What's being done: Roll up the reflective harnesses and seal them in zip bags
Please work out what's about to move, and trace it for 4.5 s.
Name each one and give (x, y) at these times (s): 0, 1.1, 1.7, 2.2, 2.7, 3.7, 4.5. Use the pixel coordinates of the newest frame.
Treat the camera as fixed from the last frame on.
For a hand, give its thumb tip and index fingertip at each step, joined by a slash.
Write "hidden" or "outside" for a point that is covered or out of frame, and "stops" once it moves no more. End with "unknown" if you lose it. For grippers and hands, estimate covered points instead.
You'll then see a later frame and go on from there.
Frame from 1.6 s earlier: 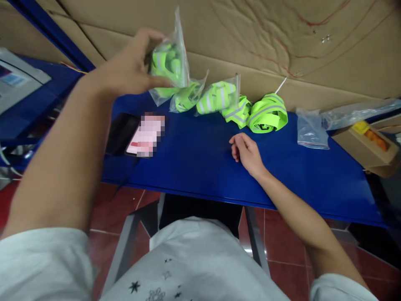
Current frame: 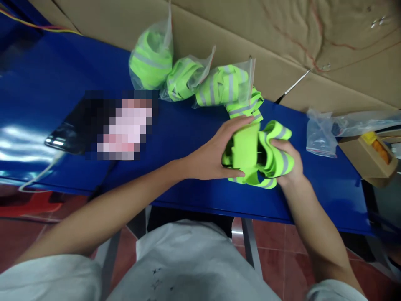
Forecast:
green reflective harness with black buckle: (258, 155) (237, 173) (235, 167) (234, 175) (232, 178) (234, 182) (231, 187)
left hand: (245, 175)/(256, 122) (238, 179)/(259, 144) (234, 140)/(234, 137) (245, 160)/(243, 127) (233, 145)/(233, 140) (220, 132)/(223, 120) (236, 166)/(238, 158)
right hand: (268, 139)/(260, 140) (253, 142)/(250, 140) (256, 164)/(263, 118) (255, 141)/(254, 143) (263, 148)/(265, 125) (250, 155)/(252, 149) (247, 163)/(244, 161)

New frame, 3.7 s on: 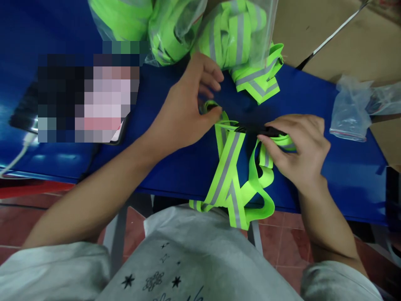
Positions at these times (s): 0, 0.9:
left hand: (223, 107)/(228, 89) (242, 152)/(246, 142)
right hand: (261, 139)/(263, 130) (257, 148)/(252, 146)

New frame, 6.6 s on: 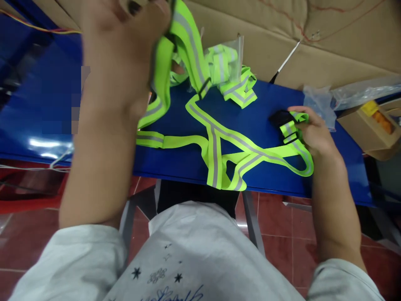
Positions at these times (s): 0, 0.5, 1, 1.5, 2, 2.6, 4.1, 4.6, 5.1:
green reflective harness with black buckle: (219, 138) (222, 144) (221, 147) (219, 148) (217, 148) (218, 149) (217, 147) (218, 148) (216, 153)
right hand: (294, 124)/(288, 108) (274, 129)/(289, 116) (250, 137)/(260, 110) (248, 137)/(261, 108) (246, 131)/(260, 103) (240, 125)/(250, 99) (283, 99)/(285, 126) (267, 105)/(280, 132) (254, 112)/(268, 135)

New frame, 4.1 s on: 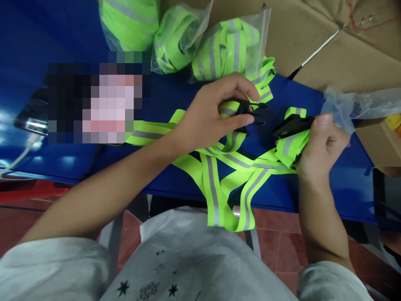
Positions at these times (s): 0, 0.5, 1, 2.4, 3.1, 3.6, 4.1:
green reflective harness with black buckle: (226, 163) (226, 164) (223, 170) (284, 241) (292, 225) (225, 170) (240, 169)
left hand: (256, 120)/(258, 105) (257, 128)/(262, 119) (254, 139)/(265, 115) unknown
right hand: (325, 115)/(311, 143) (297, 118)/(304, 151) (279, 126)/(288, 151) unknown

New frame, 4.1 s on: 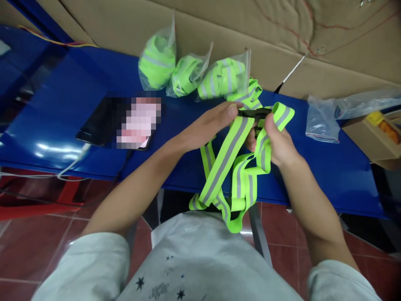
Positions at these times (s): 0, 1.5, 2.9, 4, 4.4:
green reflective harness with black buckle: (237, 159) (232, 151) (225, 147) (227, 156) (234, 153)
left hand: (240, 100)/(243, 110) (251, 131)/(247, 121) (244, 111)/(241, 100) (249, 142)/(249, 124) (250, 147)/(248, 134)
right hand: (269, 111)/(248, 133) (247, 129)/(240, 116) (236, 131)/(235, 118) (241, 142)/(233, 112) (243, 137)/(235, 114)

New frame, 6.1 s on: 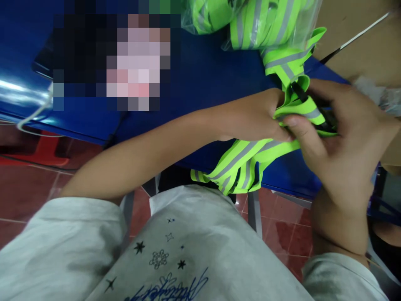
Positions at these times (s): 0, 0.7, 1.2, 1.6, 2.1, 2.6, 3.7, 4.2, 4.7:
green reflective harness with black buckle: (273, 138) (289, 127) (267, 142) (290, 127) (297, 133) (269, 137) (279, 129) (289, 109) (284, 108)
left hand: (296, 136)/(307, 119) (302, 152)/(312, 152) (281, 142)/(289, 140) (302, 156)/(309, 152) (287, 167)/(294, 164) (279, 148)/(292, 153) (298, 148)/(298, 142) (290, 140)/(296, 133) unknown
right hand: (286, 120)/(295, 80) (314, 80)/(311, 88) (266, 124)/(267, 101) (309, 93)/(301, 111) (322, 89)/(307, 93) (268, 128)/(267, 100) (288, 93)/(275, 97) (265, 160)/(270, 138) (239, 155)/(254, 145)

